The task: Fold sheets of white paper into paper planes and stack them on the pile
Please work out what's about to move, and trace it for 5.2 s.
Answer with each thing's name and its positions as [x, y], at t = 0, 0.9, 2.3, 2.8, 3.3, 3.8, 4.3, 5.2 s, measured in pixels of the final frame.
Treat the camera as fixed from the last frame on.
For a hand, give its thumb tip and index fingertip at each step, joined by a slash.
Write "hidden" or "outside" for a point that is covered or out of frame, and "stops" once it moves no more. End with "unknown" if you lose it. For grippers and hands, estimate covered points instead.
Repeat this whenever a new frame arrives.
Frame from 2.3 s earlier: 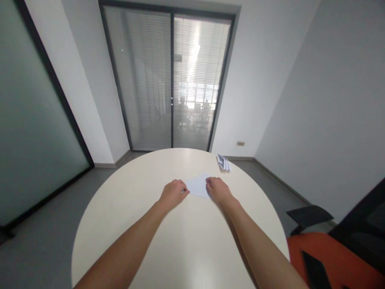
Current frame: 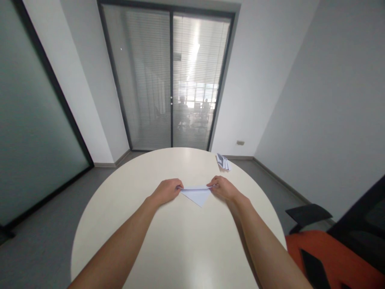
folded white paper sheet: [197, 195] [196, 191] [193, 181] stops
left hand: [178, 189]/[182, 190] [186, 193]/[187, 190] [178, 184]/[178, 182] [176, 184]/[178, 181] [177, 185]/[180, 186] [182, 188]/[181, 189] stops
right hand: [213, 189]/[207, 186] [208, 192]/[204, 187] [209, 183]/[208, 183] [208, 183]/[208, 185] [208, 183]/[206, 185] [196, 187]/[200, 184] [199, 187]/[200, 184] [203, 183]/[203, 183]

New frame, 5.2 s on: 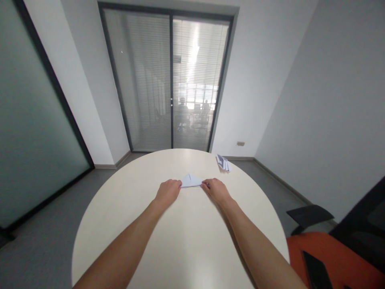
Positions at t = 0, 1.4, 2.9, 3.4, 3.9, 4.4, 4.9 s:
folded white paper sheet: [191, 181] [189, 177] [188, 180] [188, 179] [186, 187] [189, 187] [192, 194]
left hand: [180, 186]/[181, 187] [174, 175]/[177, 175] [178, 180]/[181, 176] [180, 176]/[183, 175] [180, 184]/[181, 181] [184, 187]/[186, 186] [191, 199]/[192, 192]
right hand: [203, 183]/[202, 184] [205, 178]/[202, 176] [192, 189]/[187, 183] [198, 181]/[190, 177] [194, 189]/[187, 188] [190, 197]/[186, 196] [198, 192]/[190, 185]

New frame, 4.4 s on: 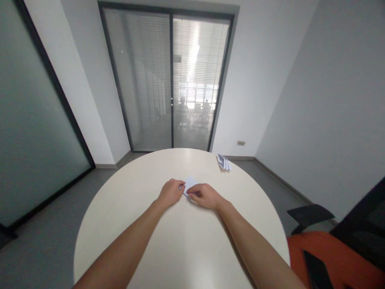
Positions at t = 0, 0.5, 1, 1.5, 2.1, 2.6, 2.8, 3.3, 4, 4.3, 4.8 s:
folded white paper sheet: [189, 186] [192, 194] [195, 194] [194, 190] [191, 190] [191, 186] [191, 186] [192, 187] [193, 190] stops
left hand: [185, 187]/[186, 185] [192, 199]/[193, 191] [194, 201]/[198, 193] [192, 196]/[195, 191] [191, 197]/[193, 190] [189, 194]/[191, 191] [188, 194]/[190, 191] [189, 194]/[190, 192] [184, 190]/[186, 192] [184, 186]/[186, 189] [184, 188]/[189, 182]
right hand: [190, 197]/[187, 195] [198, 192]/[191, 184] [196, 190]/[195, 180] [200, 188]/[194, 184] [197, 194]/[189, 192] [196, 200]/[190, 196] [197, 200]/[192, 196] [196, 201]/[192, 194] [201, 191]/[199, 191] [201, 187]/[200, 190] [200, 185]/[196, 181]

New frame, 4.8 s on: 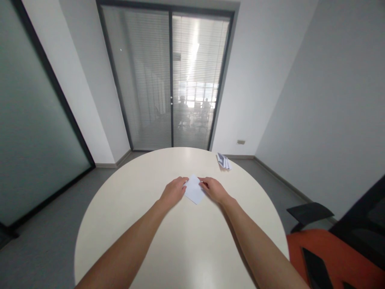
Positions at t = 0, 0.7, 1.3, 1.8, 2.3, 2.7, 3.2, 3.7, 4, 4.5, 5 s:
folded white paper sheet: [194, 189] [192, 195] [196, 198] [188, 190] [189, 192] [193, 192] [197, 194] [197, 196] [195, 184] [194, 177] [192, 184]
left hand: [184, 186]/[188, 181] [186, 189]/[190, 189] [188, 192]/[193, 190] [186, 188]/[188, 184] [186, 191]/[187, 185] [188, 197]/[189, 187] [190, 203]/[191, 190] [188, 190]/[190, 187] [185, 182]/[188, 178] [185, 179]/[185, 174] [179, 186]/[185, 185]
right hand: [200, 184]/[196, 180] [198, 189]/[188, 186] [202, 187]/[199, 187] [191, 193]/[187, 185] [192, 194]/[187, 185] [198, 189]/[195, 182] [202, 184]/[200, 182] [199, 180]/[199, 179] [199, 179]/[203, 169] [197, 185]/[197, 178] [204, 186]/[198, 184]

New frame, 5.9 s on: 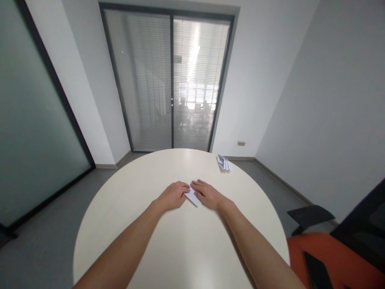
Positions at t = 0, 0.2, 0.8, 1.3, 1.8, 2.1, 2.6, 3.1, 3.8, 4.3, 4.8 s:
folded white paper sheet: [192, 197] [193, 196] [194, 190] [194, 186] [192, 186] stops
left hand: [184, 195]/[192, 194] [185, 197]/[192, 193] [185, 193]/[191, 192] [185, 188]/[187, 188] [183, 187]/[186, 184] [183, 188]/[186, 187] [187, 193]/[189, 192] [189, 194]/[192, 191] [189, 193]/[192, 188] [189, 195]/[193, 189] [189, 193]/[190, 189]
right hand: [195, 193]/[188, 186] [197, 192]/[193, 183] [205, 190]/[198, 190] [204, 192]/[201, 192] [203, 188]/[197, 181] [203, 189]/[196, 187] [193, 193]/[188, 184] [198, 194]/[193, 190] stops

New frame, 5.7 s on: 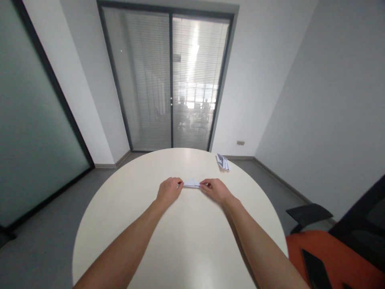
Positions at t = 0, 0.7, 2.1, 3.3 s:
left hand: [183, 183]/[182, 185] [182, 183]/[183, 184] [189, 193]/[187, 189] [189, 191]/[193, 187]
right hand: [201, 185]/[200, 185] [202, 180]/[200, 178] [194, 194]/[190, 184] [191, 196]/[190, 182]

